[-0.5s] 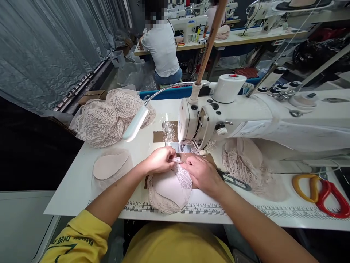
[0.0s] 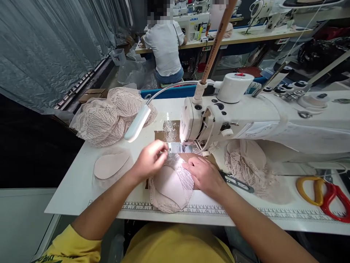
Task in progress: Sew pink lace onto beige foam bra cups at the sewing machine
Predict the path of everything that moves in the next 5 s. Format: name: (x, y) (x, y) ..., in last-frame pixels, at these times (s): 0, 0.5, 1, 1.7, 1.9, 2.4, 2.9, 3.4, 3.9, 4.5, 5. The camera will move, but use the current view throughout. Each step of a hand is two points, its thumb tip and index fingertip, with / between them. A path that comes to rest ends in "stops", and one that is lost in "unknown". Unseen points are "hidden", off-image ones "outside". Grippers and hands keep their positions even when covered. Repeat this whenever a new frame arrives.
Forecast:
pink lace-covered foam bra cup: (171, 186) (174, 183) (170, 173) (164, 168) (163, 168) (164, 168) (164, 167) (164, 167) (164, 161) (163, 150) (161, 147)
left hand: (167, 154)/(169, 153) (181, 167)/(185, 157) (176, 162)/(184, 153) (180, 167)/(177, 171) (178, 166)/(177, 171) (180, 174)/(183, 172) (184, 177)/(186, 173) (181, 171)/(185, 165) (174, 164)/(183, 156) (177, 159)/(184, 156) (174, 153)/(182, 149)
right hand: (192, 167)/(185, 169) (197, 165)/(189, 165) (194, 163)/(186, 163) (199, 166)/(189, 165) (196, 171)/(185, 169) (197, 183)/(186, 179) (198, 182)/(186, 178) (202, 178)/(188, 172) (197, 171)/(188, 171) (195, 163)/(185, 159) (194, 160)/(183, 153)

